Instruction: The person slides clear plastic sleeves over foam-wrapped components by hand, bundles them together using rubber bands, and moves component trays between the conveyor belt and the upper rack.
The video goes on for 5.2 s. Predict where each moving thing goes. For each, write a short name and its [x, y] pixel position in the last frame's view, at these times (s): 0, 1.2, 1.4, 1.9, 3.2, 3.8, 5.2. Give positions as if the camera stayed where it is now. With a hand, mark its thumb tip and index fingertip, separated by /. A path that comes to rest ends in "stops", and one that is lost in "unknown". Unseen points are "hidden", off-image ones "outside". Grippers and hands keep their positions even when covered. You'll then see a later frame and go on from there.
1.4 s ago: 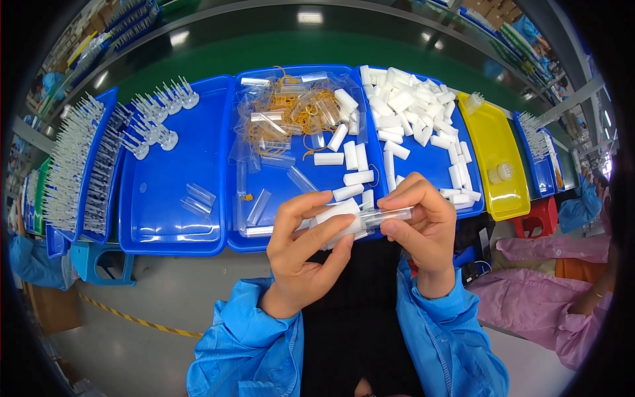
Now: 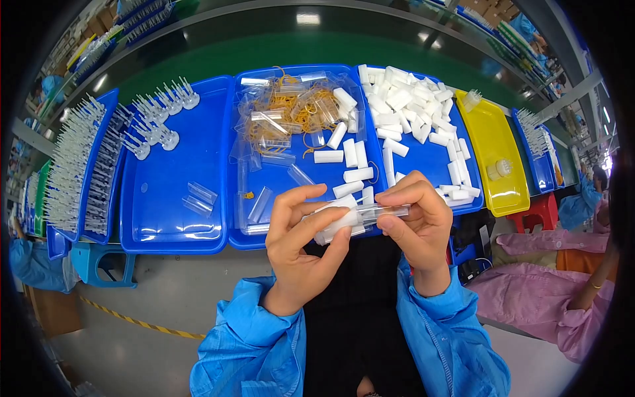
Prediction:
white foam-wrapped pronged component: [337, 219] [357, 207] [356, 210] [339, 188] [282, 189] [341, 214] [340, 208]
clear plastic sleeve: [381, 212] [368, 196] [362, 209] hidden hidden hidden hidden
clear plastic sleeve: [302, 179] [302, 179] [302, 179] [302, 179] hidden [387, 208] [412, 209]
left hand: [345, 229]/[343, 209] [356, 234]/[349, 199] [364, 235]/[339, 203] [322, 221]/[298, 197] [287, 202]/[272, 166] [350, 234]/[329, 203] [346, 222]/[339, 197]
right hand: [378, 219]/[383, 201] [345, 236]/[383, 163] [352, 235]/[382, 171] [356, 196]/[370, 147] [318, 187]/[317, 170] [381, 231]/[384, 211] [407, 225]/[408, 203]

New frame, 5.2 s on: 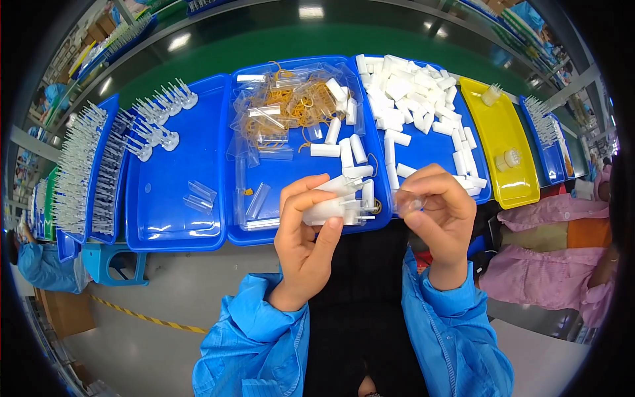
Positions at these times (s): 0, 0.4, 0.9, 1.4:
white foam-wrapped pronged component: [333, 203] [338, 204] [345, 211] [341, 211]
clear plastic sleeve: [410, 203] [401, 196] [392, 205] [389, 206]
left hand: [340, 217]/[333, 191] [349, 220]/[345, 198] [357, 225]/[353, 197] [354, 226]/[352, 199]
right hand: [403, 220]/[404, 197] [415, 202]/[417, 178] [407, 207]/[409, 187] [405, 208]/[408, 189]

